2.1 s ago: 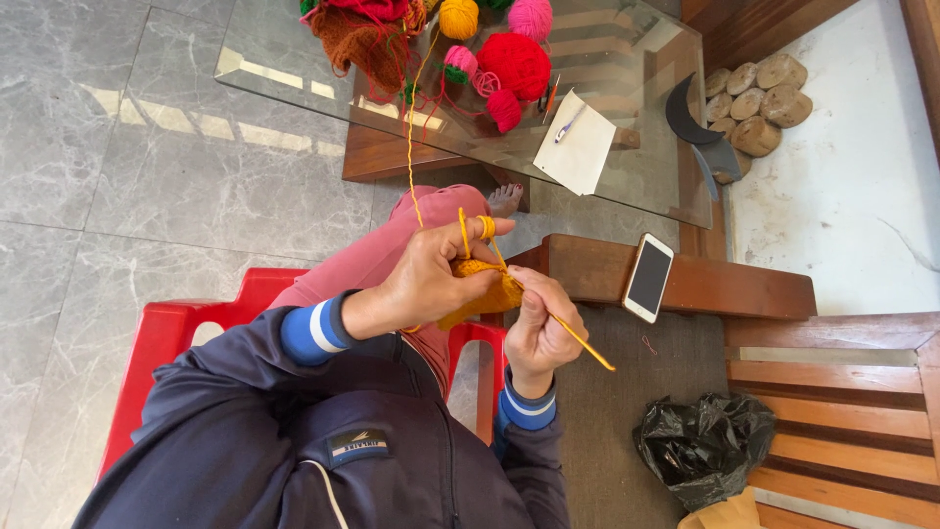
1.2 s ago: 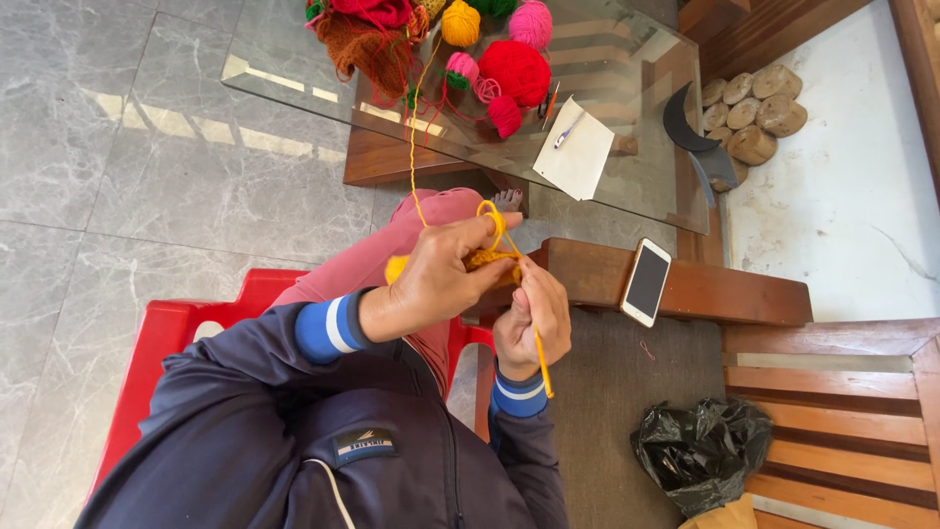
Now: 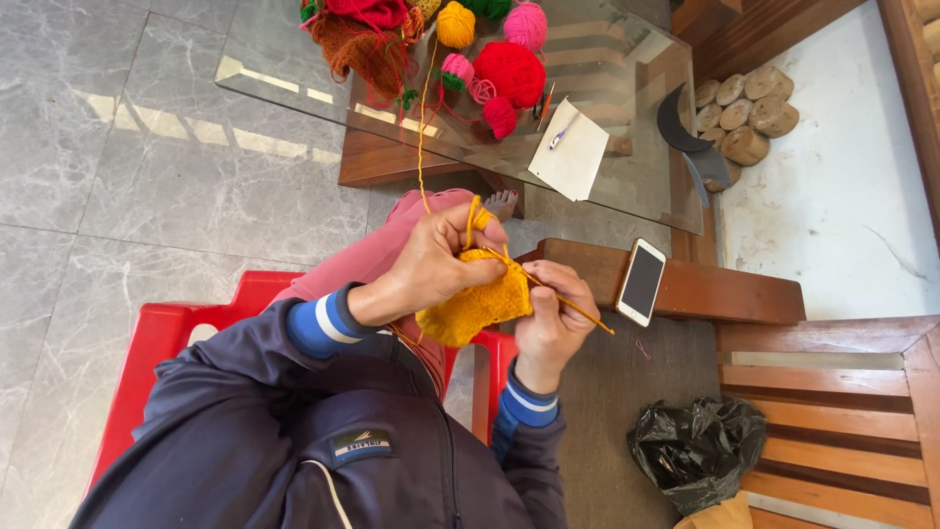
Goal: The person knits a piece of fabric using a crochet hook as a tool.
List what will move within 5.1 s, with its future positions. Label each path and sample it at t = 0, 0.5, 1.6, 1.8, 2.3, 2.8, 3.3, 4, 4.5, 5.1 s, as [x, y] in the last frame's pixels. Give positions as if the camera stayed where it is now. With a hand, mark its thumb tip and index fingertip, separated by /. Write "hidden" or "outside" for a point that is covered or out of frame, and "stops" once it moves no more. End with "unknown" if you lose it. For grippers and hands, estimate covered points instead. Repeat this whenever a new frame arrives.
orange crochet hook: [558, 295] [544, 291] [579, 319] [578, 314] [532, 303] [559, 315] [573, 334] [553, 293] [576, 286] [558, 285]
yellow crocheted fabric piece: [476, 300] [479, 303] [462, 317] [470, 322] [486, 304] [477, 309] [446, 328] [495, 300] stops
left hand: [505, 271]/[505, 235] [512, 282]/[507, 194] [502, 293]/[522, 199] [504, 297]/[521, 204] [516, 281]/[514, 197] [515, 280]/[516, 188] [487, 298]/[531, 240] [515, 291]/[521, 206] [504, 289]/[528, 219] [503, 284]/[539, 240]
right hand: [541, 287]/[539, 276] [545, 293]/[532, 278] [604, 331]/[581, 317] [603, 324]/[577, 310] [515, 293]/[526, 283] [562, 327]/[552, 300] [594, 346]/[571, 325] [569, 300]/[548, 289] [603, 292]/[589, 295] [582, 285]/[566, 283]

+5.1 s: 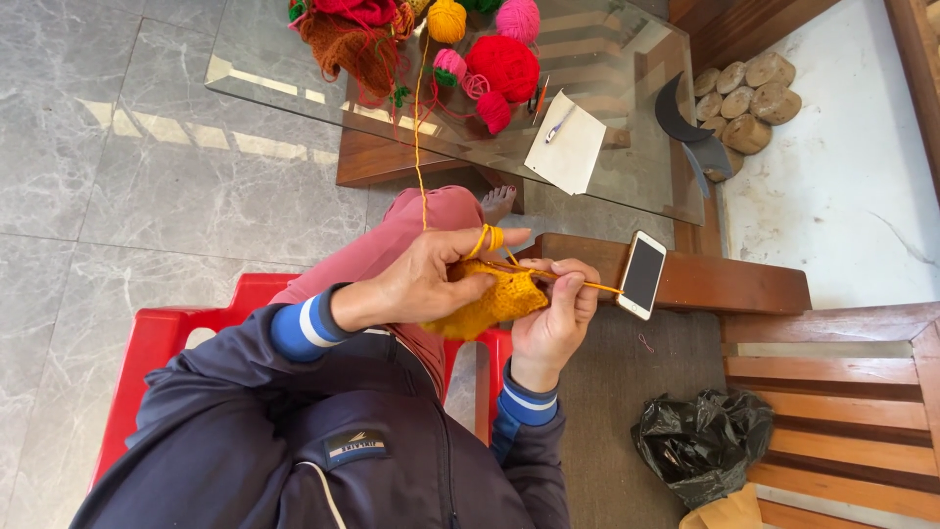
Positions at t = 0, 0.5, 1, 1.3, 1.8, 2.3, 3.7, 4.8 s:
orange crochet hook: [552, 278] [539, 315] [563, 284] [568, 283] [570, 294] [566, 293] [547, 267] [573, 275]
yellow crocheted fabric piece: [491, 301] [460, 325] [459, 308] [458, 306] [461, 300] [459, 299] [475, 279] [509, 323]
left hand: [495, 278]/[529, 232] [511, 292]/[526, 223] [495, 293]/[519, 244] [491, 291]/[517, 244] [485, 290]/[511, 253] [479, 286]/[505, 255] [485, 288]/[521, 213] [456, 222]/[446, 246]
right hand: [576, 277]/[561, 276] [541, 322]/[541, 307] [592, 286]/[570, 279] [594, 284]/[577, 281] [594, 292]/[573, 289] [580, 291]/[562, 287] [570, 261]/[550, 267] [601, 266]/[576, 272]

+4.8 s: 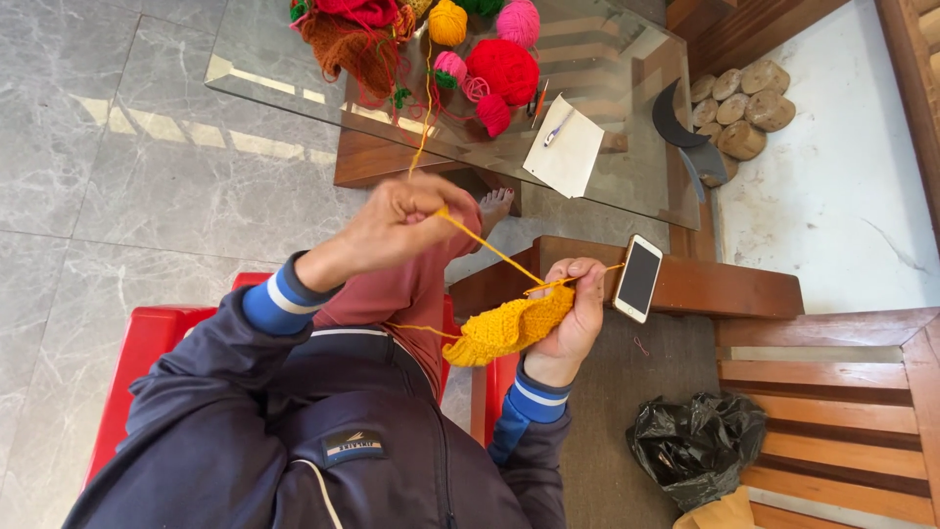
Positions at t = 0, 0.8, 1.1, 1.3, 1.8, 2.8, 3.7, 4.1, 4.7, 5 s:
orange crochet hook: [573, 278] [565, 283] [557, 284] [538, 295] [579, 286] [574, 289] [577, 291] [555, 315] [523, 307] [530, 314]
yellow crocheted fabric piece: [508, 325] [500, 323] [494, 317] [480, 321] [497, 314] [481, 312] [463, 306] [475, 273] [458, 308] [450, 300]
left hand: [458, 224]/[448, 247] [499, 297]/[512, 192] [513, 317]/[510, 190] [512, 311]/[509, 185] [487, 232]/[469, 269] [516, 301]/[540, 241] [497, 291]/[521, 242] [499, 266]/[508, 253] [504, 273]/[511, 217] [501, 276]/[506, 231]
right hand: [600, 269]/[576, 275] [594, 276]/[566, 281] [588, 278]/[559, 282] [558, 288]/[541, 288] [602, 280]/[584, 282] [603, 290]/[585, 288] [588, 289]/[574, 284] [547, 305]/[550, 291] [514, 305]/[520, 287] [523, 323]/[528, 303]

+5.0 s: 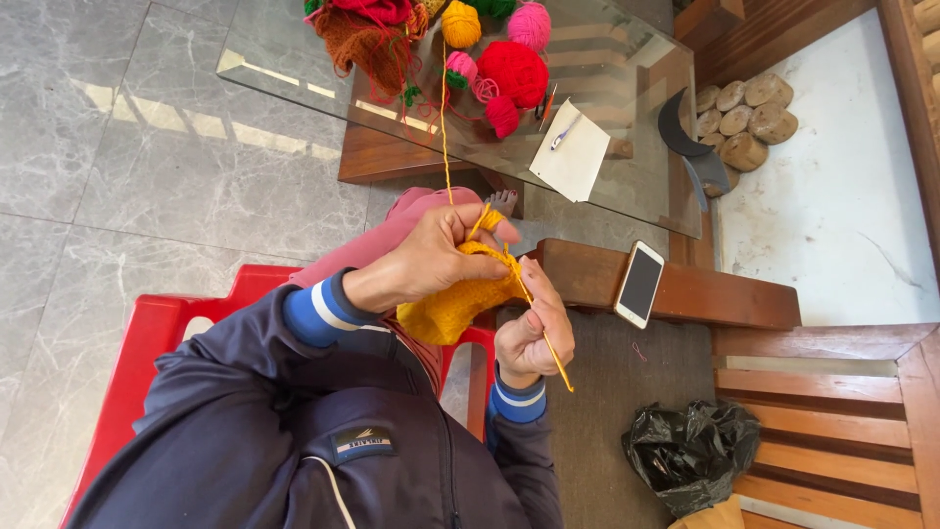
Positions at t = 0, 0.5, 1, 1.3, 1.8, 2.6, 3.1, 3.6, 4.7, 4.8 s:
orange crochet hook: [539, 319] [576, 307] [532, 297] [558, 307] [581, 327] [536, 301] [561, 322] [572, 334] [565, 304] [543, 319]
yellow crocheted fabric piece: [458, 301] [480, 310] [489, 299] [476, 308] [460, 312] [481, 313] [477, 306] [443, 325] [484, 314] [472, 324]
left hand: [509, 279]/[516, 234] [519, 290]/[532, 217] [525, 286]/[511, 174] [516, 295]/[512, 180] [505, 287]/[533, 203] [521, 294]/[527, 199] [505, 278]/[529, 207] [490, 289]/[528, 247] [519, 299]/[533, 216] [519, 292]/[531, 215]
right hand: [532, 327]/[537, 308] [586, 297]/[568, 298] [522, 291]/[532, 285] [557, 317]/[544, 293] [595, 334]/[581, 319] [525, 305]/[529, 287] [560, 330]/[553, 307] [581, 344]/[565, 324] [570, 300]/[559, 291] [536, 302]/[536, 294]

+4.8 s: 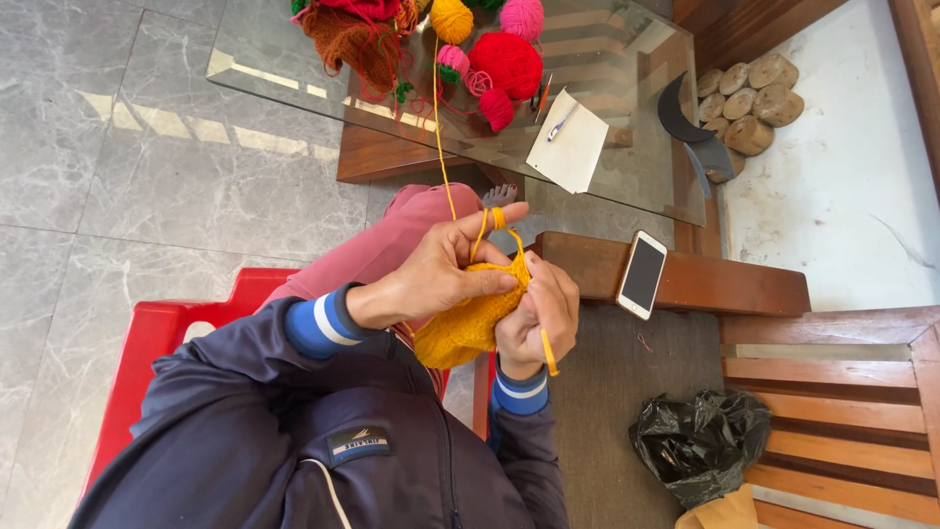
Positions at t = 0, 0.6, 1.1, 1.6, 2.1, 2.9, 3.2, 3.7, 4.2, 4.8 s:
orange crochet hook: [538, 312] [572, 275] [582, 282] [577, 294] [567, 312] [533, 308] [554, 318] [555, 278] [545, 290] [584, 299]
yellow crocheted fabric piece: [467, 319] [491, 303] [463, 305] [458, 304] [486, 280] [464, 306] [461, 292] [473, 306] [474, 304] [455, 310]
left hand: [513, 285]/[524, 207] [515, 284]/[535, 255] [498, 283]/[518, 273] [489, 275]/[515, 254] [509, 259]/[491, 282] [506, 277]/[516, 210] [499, 261]/[514, 226] [514, 285]/[506, 180] [510, 284]/[499, 168] [499, 275]/[525, 196]
right hand: [530, 295]/[530, 286] [603, 275]/[584, 272] [607, 281]/[585, 277] [589, 293]/[575, 287] [562, 304]/[553, 290] [528, 324]/[529, 297] [562, 312]/[545, 307] [567, 278]/[547, 273] [538, 290]/[530, 272] [608, 308]/[583, 297]

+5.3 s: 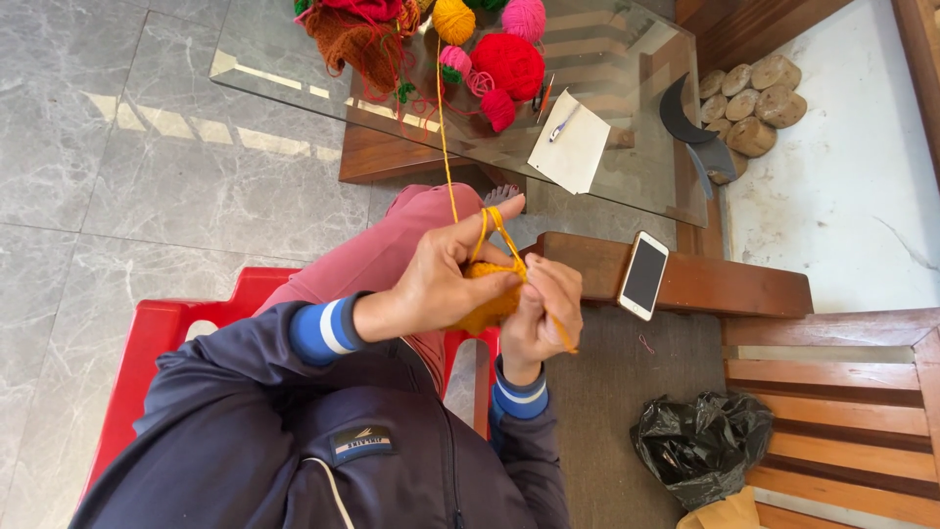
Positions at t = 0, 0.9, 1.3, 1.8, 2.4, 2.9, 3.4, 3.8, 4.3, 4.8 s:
orange crochet hook: [536, 289] [566, 318] [565, 323] [574, 314] [558, 272] [604, 301] [582, 297] [572, 327] [560, 306] [579, 290]
yellow crocheted fabric piece: [488, 297] [459, 308] [448, 315] [433, 315] [497, 328] [539, 368] [503, 318] [513, 307] [516, 287] [480, 301]
left hand: [516, 283]/[523, 208] [498, 277]/[520, 212] [498, 279]/[524, 222] [482, 282]/[513, 242] [480, 241]/[507, 212] [467, 276]/[449, 298] [507, 288]/[497, 176] [523, 314]/[522, 194] [518, 310]/[513, 182] [503, 298]/[524, 199]
right hand: [526, 287]/[529, 277] [574, 332]/[563, 309] [571, 334]/[560, 312] [596, 320]/[570, 309] [576, 267]/[560, 277] [632, 294]/[609, 299] [600, 296]/[577, 296] [573, 354]/[577, 324] [562, 307]/[563, 295] [611, 294]/[586, 287]

